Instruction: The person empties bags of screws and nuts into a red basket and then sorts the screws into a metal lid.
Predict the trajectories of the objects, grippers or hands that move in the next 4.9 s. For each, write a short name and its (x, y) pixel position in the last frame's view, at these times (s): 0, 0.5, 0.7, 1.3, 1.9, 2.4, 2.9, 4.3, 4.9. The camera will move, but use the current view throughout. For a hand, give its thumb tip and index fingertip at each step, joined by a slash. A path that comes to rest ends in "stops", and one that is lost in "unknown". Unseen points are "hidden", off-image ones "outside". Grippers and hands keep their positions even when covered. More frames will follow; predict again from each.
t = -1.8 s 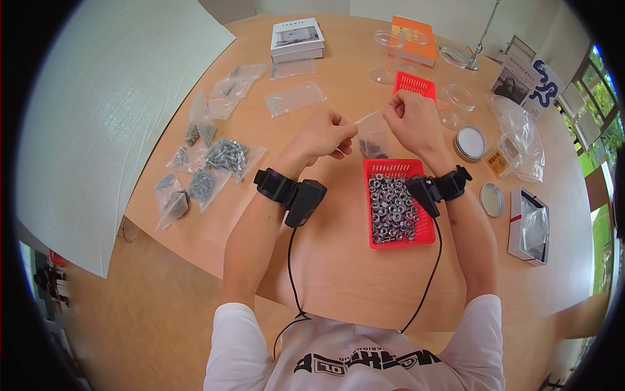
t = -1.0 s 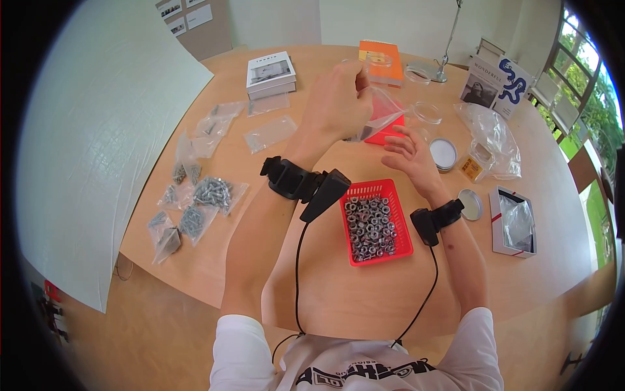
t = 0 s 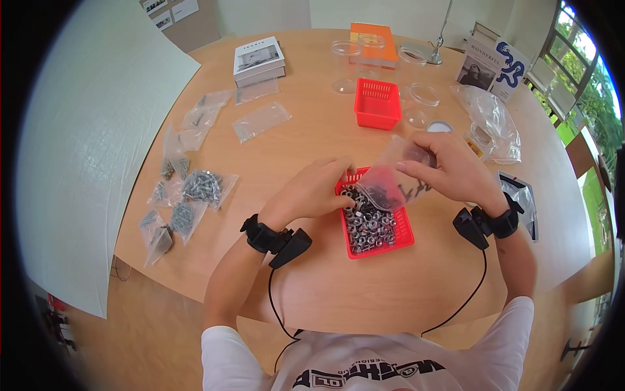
clear zip bag of small black screws: (395, 176) (390, 165) (402, 165) (399, 125) (380, 110) (535, 154) (512, 208) (517, 206) (517, 206)
clear zip bag of large bolts: (206, 187) (206, 187) (206, 187) (206, 187) (206, 187) (206, 187) (206, 187) (207, 174) (333, 140)
left hand: (352, 200)/(351, 173) (362, 188)/(358, 178) (360, 180)/(357, 181) (396, 163)/(394, 155) (409, 163)/(403, 148) (347, 177)/(339, 172) (315, 194)/(310, 193) (201, 158)/(197, 161) (325, 123)/(323, 122)
right hand: (404, 166)/(414, 157) (399, 149)/(408, 144) (427, 146)/(434, 146) (422, 163)/(416, 141) (424, 138)/(414, 137) (558, 160)/(558, 154) (511, 213)/(510, 195) (378, 162)/(373, 149) (344, 130)/(344, 118)

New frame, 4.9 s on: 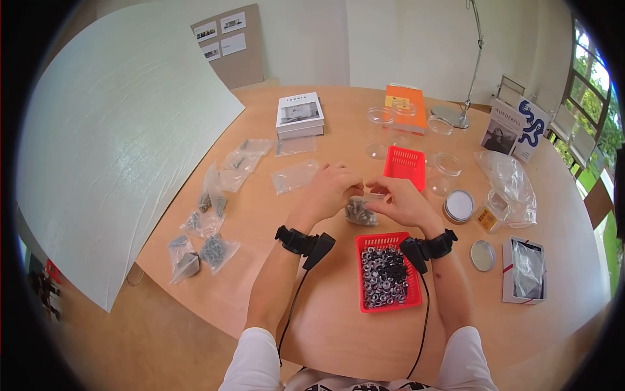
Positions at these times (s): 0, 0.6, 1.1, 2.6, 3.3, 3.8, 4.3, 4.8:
clear zip bag of large bolts: (360, 207) (370, 204) (371, 205) (369, 209) (371, 208) (378, 207) (378, 207) (387, 170)
left hand: (355, 191)/(354, 190) (364, 189)/(363, 185) (371, 190)/(369, 186) (364, 196)/(364, 192) (368, 195)/(369, 188) (365, 214)/(364, 207) (371, 205)/(365, 200) (386, 158)/(376, 158)
right hand: (371, 199)/(372, 188) (376, 186)/(378, 186) (380, 185)/(380, 196) (376, 200)/(374, 203) (375, 194)/(377, 199) (385, 180)/(386, 185) (384, 183)/(382, 185) (413, 203)/(413, 198)

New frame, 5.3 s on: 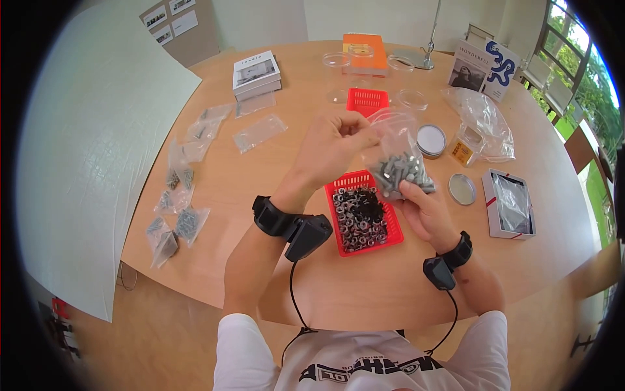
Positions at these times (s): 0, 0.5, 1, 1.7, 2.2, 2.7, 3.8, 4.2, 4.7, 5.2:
clear zip bag of large bolts: (397, 158) (384, 192) (376, 184) (376, 188) (369, 185) (370, 183) (384, 148) (360, 185) (361, 159) (361, 154)
left hand: (378, 132)/(376, 143) (351, 202)/(345, 196) (341, 195)/(338, 173) (343, 214)/(343, 180) (363, 212)/(359, 181) (364, 203)/(359, 182) (345, 160)/(343, 157) (348, 154)/(347, 150) (322, 128)/(322, 123) (317, 129)/(318, 128)
right hand: (402, 182)/(393, 157) (395, 203)/(397, 190) (389, 188)/(394, 175) (384, 188)/(388, 174) (374, 189)/(376, 173) (370, 182)/(378, 158) (419, 131)/(420, 113) (386, 162)/(386, 144) (391, 142)/(388, 136) (400, 171)/(397, 165)

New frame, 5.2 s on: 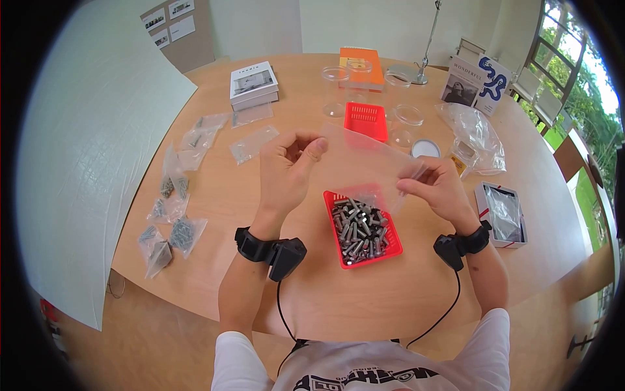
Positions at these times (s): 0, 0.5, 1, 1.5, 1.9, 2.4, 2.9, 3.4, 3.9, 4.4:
clear zip bag of large bolts: (366, 168) (514, 167) (501, 217) stops
clear zip bag of small silver screws: (185, 234) (185, 234) (185, 234) (185, 234) (198, 225) (209, 205) (304, 161) (322, 170) (321, 172) (321, 175)
left hand: (325, 142)/(324, 141) (329, 154)/(329, 152) (339, 167)/(338, 167) (219, 167)/(219, 167) (198, 227)/(188, 225) (184, 191)/(181, 191) (298, 138)/(293, 137) (339, 156)/(326, 141) (325, 160)/(319, 155) (328, 165)/(321, 160)
right hand: (402, 185)/(399, 179) (538, 169)/(535, 168) (491, 208)/(492, 197) (497, 190)/(497, 168) (432, 188)/(425, 162) (374, 175)/(368, 160) (345, 157)/(343, 149) (335, 141)/(336, 154) (334, 142)/(335, 156) (333, 151)/(334, 160)

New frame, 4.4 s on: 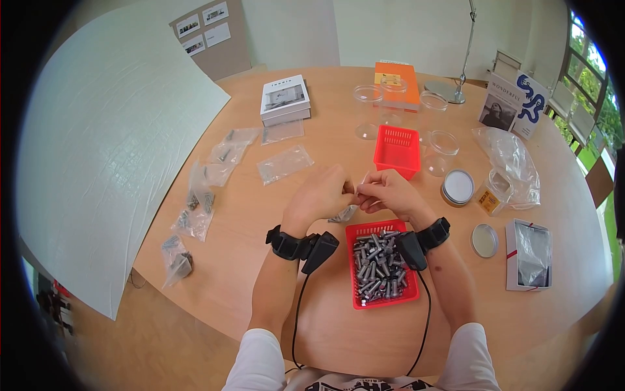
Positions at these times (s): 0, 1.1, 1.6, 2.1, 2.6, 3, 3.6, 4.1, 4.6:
clear zip bag of small silver screws: (345, 209) (341, 201) (361, 199) (357, 207) (353, 212) (352, 216) (350, 220) (351, 214) (361, 208)
left hand: (351, 201)/(345, 194) (342, 186)/(338, 181) (354, 172)/(349, 167) (356, 174)/(346, 187) (346, 190)/(340, 196) (343, 199)/(332, 189) (344, 205)/(327, 199) (346, 206)/(328, 201) (354, 206)/(353, 196)
right hand: (359, 185)/(359, 194) (360, 178)/(366, 162) (362, 181)/(367, 177) (361, 188)/(366, 184) (355, 198)/(358, 200) (348, 215)/(354, 199) (354, 209)/(360, 202) (362, 194)/(370, 192) (369, 179)/(376, 179)

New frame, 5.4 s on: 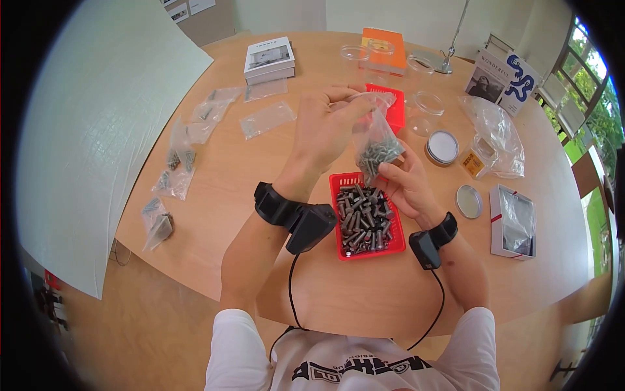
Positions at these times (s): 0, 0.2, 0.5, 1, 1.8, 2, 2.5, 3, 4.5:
clear zip bag of small silver screws: (377, 140) (397, 163) (394, 193) (390, 189) (374, 177) (372, 177) (373, 170) (399, 146) (361, 139)
left hand: (370, 100)/(373, 102) (363, 149)/(360, 150) (359, 197)/(353, 197) (350, 202)/(342, 196) (348, 193)/(350, 181) (347, 194)/(353, 175) (363, 205)/(374, 180) (346, 175)/(352, 141) (341, 111)/(343, 106)
right hand: (380, 168)/(379, 136) (414, 180)/(413, 150) (415, 205)/(416, 172) (416, 191)/(411, 157) (381, 162)/(386, 161) (380, 157)/(383, 156) (376, 146)/(380, 142) (433, 109)/(433, 114) (384, 123)/(384, 109)

